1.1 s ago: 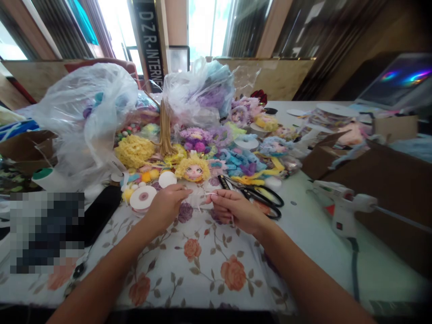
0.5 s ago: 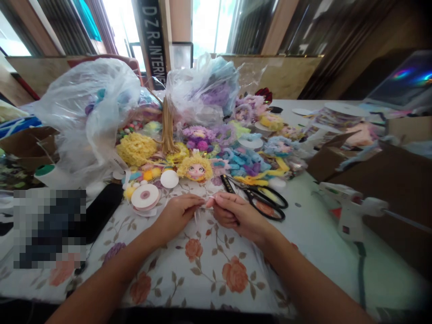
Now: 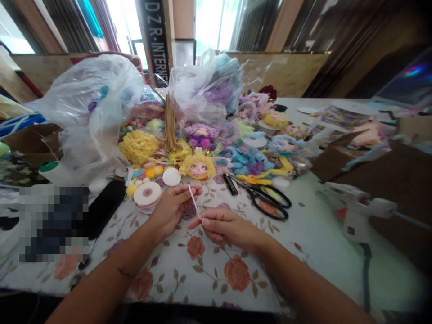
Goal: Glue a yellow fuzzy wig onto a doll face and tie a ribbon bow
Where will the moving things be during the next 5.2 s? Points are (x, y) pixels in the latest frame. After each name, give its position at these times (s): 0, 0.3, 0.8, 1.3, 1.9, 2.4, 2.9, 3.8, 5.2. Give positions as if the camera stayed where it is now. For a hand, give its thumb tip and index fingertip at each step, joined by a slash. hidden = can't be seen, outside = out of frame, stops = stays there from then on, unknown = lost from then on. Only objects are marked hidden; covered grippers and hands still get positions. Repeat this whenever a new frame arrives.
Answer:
thin pink ribbon piece: (196, 204) (192, 205) (200, 207) (199, 202) (196, 204) (192, 205) (196, 212) (208, 202) (205, 203)
left hand: (195, 189)/(198, 187) (191, 186)/(194, 189) (191, 184)/(191, 183) (191, 188)/(198, 180) (191, 190)/(195, 190) (193, 188)/(190, 191) (192, 183)/(190, 188) (210, 203)/(207, 205) (203, 210)/(202, 210)
right hand: (202, 221)/(189, 229) (198, 221)/(184, 227) (202, 208)/(184, 220) (198, 215)/(185, 222) (195, 221)/(189, 233) (197, 216)/(184, 230) (193, 229)/(185, 230) (208, 199)/(204, 192) (208, 205)/(200, 204)

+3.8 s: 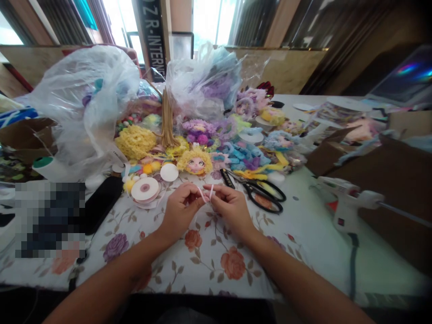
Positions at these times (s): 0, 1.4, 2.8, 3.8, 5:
thin pink ribbon piece: (206, 196) (202, 197) (204, 196) (203, 192) (201, 185)
left hand: (208, 196)/(205, 198) (200, 204)/(200, 204) (204, 193)/(199, 194) (199, 188)/(199, 194) (202, 180)/(202, 183)
right hand: (206, 193)/(202, 186) (206, 199)/(198, 198) (206, 195)/(206, 197) (208, 191)/(206, 192) (208, 181)/(205, 180)

